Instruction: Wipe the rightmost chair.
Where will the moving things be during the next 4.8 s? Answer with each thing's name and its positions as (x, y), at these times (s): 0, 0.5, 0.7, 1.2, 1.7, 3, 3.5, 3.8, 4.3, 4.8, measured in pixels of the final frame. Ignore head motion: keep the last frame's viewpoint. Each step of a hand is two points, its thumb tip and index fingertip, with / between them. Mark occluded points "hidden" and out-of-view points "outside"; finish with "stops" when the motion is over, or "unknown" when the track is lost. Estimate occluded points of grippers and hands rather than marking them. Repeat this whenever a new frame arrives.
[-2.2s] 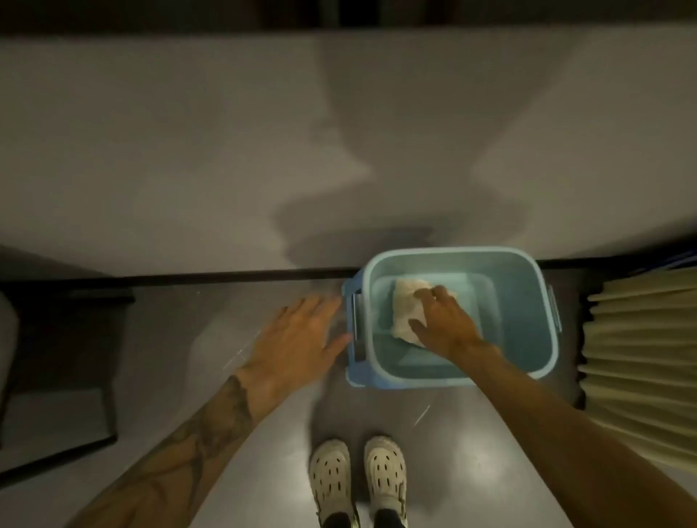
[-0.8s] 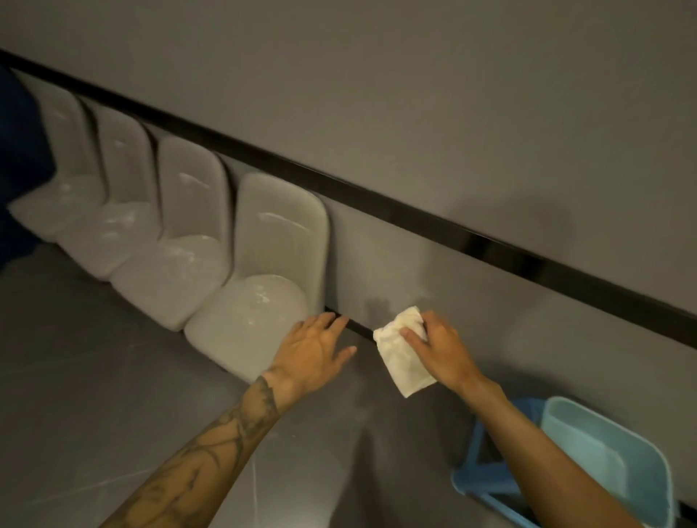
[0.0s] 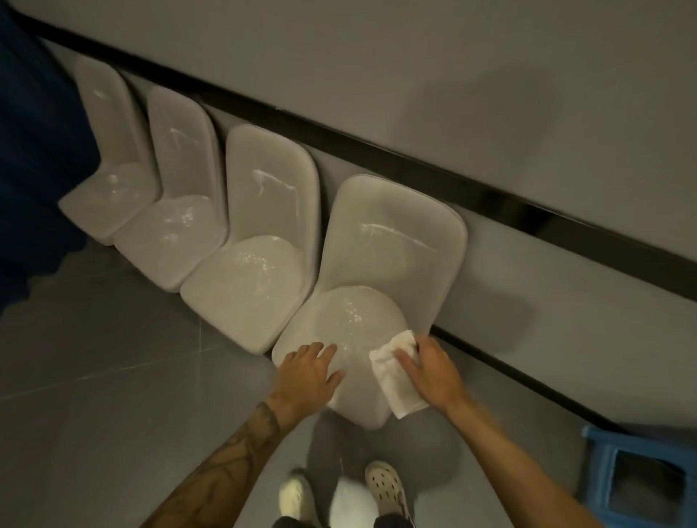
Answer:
white cloth: (399, 373) (365, 358) (368, 359) (378, 359) (386, 352) (372, 339) (382, 329) (393, 333) (383, 334) (368, 325)
left hand: (343, 367)/(333, 341) (313, 342)/(314, 322) (314, 343)/(317, 325) (313, 344)/(312, 328) (312, 345)/(312, 327) (313, 321)/(315, 318) (317, 313)/(320, 311) stops
right hand: (396, 350)/(408, 350) (367, 344)/(378, 346) (370, 346)/(379, 347) (365, 358)/(375, 342) (378, 349)/(386, 335) (364, 332)/(372, 328) (379, 317)/(386, 321) (390, 322)/(399, 324) (377, 323)/(385, 322) (360, 316)/(370, 312)

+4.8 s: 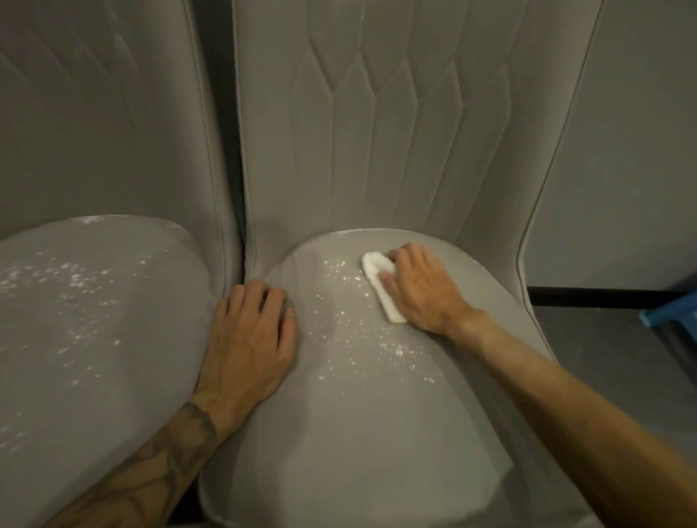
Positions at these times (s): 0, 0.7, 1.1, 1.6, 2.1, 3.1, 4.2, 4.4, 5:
white cloth: (404, 285) (358, 282) (342, 287) (379, 269) (362, 269) (401, 340) (443, 410) (498, 389) (372, 383)
left hand: (280, 312)/(278, 311) (281, 311)/(278, 311) (276, 314)/(275, 313) (272, 319)/(272, 323) (252, 350)/(250, 347) (247, 356)/(248, 344) (249, 358)/(247, 342) (248, 358)/(248, 345) (231, 385)/(224, 361)
right hand: (384, 273)/(392, 261) (343, 271)/(347, 261) (326, 274)/(329, 265) (364, 255)/(368, 245) (346, 254)/(354, 246) (378, 329)/(381, 319) (420, 392)/(418, 377) (483, 372)/(477, 350) (351, 372)/(353, 359)

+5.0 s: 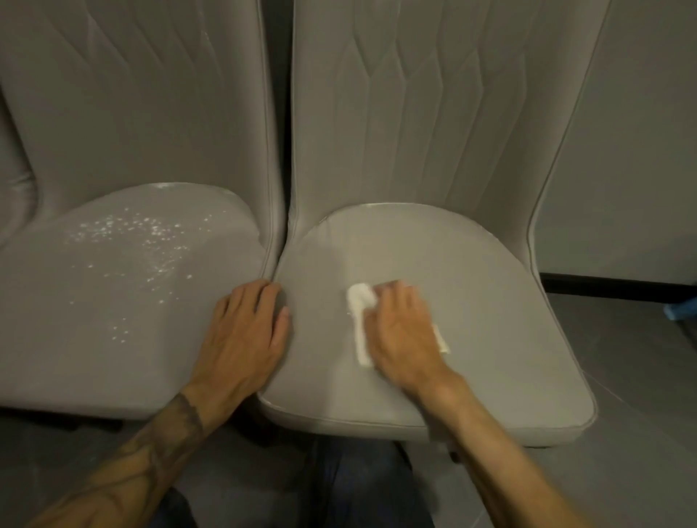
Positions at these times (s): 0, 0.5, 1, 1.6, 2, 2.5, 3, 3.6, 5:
white cloth: (391, 322) (352, 322) (348, 265) (308, 327) (314, 377) (345, 378) (356, 338) (395, 252) (466, 238)
left hand: (279, 313)/(272, 297) (274, 314)/(271, 304) (265, 313)/(260, 302) (247, 316)/(251, 303) (248, 315)/(253, 306) (267, 322)/(255, 305) (267, 323)/(255, 305) (266, 320)/(256, 306) (319, 256)/(311, 247)
right hand: (374, 311)/(376, 303) (333, 309)/(334, 297) (331, 253)/(334, 241) (281, 321)/(284, 314) (287, 372)/(286, 356) (327, 371)/(322, 350) (339, 324)/(337, 314) (386, 240)/(394, 236) (463, 240)/(462, 234)

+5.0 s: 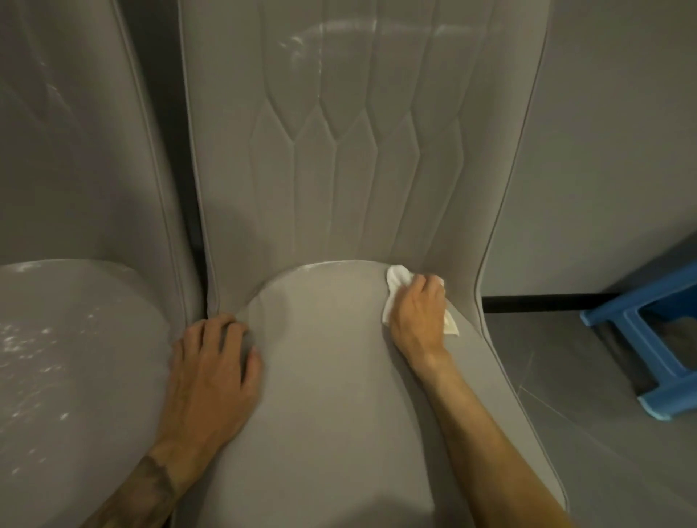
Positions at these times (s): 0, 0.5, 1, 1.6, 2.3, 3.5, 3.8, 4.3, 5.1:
white cloth: (415, 302) (392, 287) (396, 283) (311, 285) (294, 296) (292, 300) (333, 277) (263, 320) (452, 103)
left hand: (250, 352)/(239, 337) (246, 353)/(239, 338) (249, 352)/(238, 337) (248, 351)/(238, 338) (252, 353)/(241, 339) (249, 354)/(241, 341) (248, 352)/(240, 341) (235, 356)/(232, 359) (260, 47)/outside
right hand: (413, 304)/(410, 295) (391, 286)/(389, 277) (396, 283)/(393, 276) (305, 273)/(300, 267) (283, 293)/(285, 290) (274, 294)/(270, 287) (317, 269)/(320, 271) (254, 305)/(258, 313) (429, 104)/(452, 72)

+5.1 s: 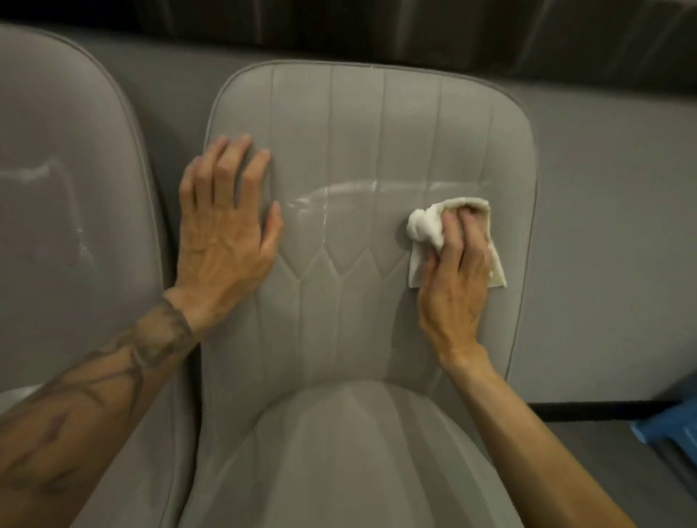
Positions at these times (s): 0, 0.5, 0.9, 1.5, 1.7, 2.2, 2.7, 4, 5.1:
white cloth: (453, 243) (464, 205) (459, 201) (442, 162) (414, 256) (413, 309) (406, 298) (410, 145) (353, 197)
left hand: (271, 206)/(254, 153) (267, 196)/(252, 144) (265, 196)/(250, 144) (254, 222)/(241, 169) (254, 226)/(240, 173) stops
right hand: (430, 243)/(450, 216) (445, 198)/(454, 178) (433, 197)/(447, 179) (424, 142)/(442, 133) (393, 258)/(398, 230) (397, 309)/(399, 285) (391, 298)/(394, 274) (393, 128)/(414, 112) (335, 197)/(341, 170)

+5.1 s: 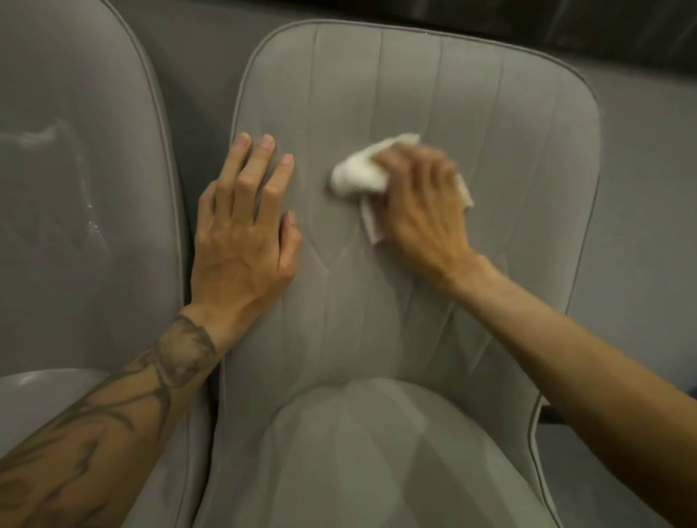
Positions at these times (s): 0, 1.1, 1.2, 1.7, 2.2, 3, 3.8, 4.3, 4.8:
white cloth: (396, 185) (381, 287) (371, 345) (367, 340) (376, 333) (408, 144) (358, 128) (312, 203) (305, 208)
left hand: (281, 212)/(276, 154) (281, 211)/(278, 154) (279, 212)/(276, 154) (280, 212)/(279, 154) (283, 212)/(279, 154) (283, 213)/(281, 154) (259, 265)/(244, 205) (247, 270)/(232, 217) (246, 272)/(231, 224)
right hand: (377, 184)/(385, 154) (365, 288)/(372, 261) (357, 352)/(350, 326) (354, 343)/(342, 322) (361, 335)/(359, 313) (392, 129)/(421, 113) (338, 112)/(364, 97) (287, 194)/(310, 175) (288, 204)/(300, 177)

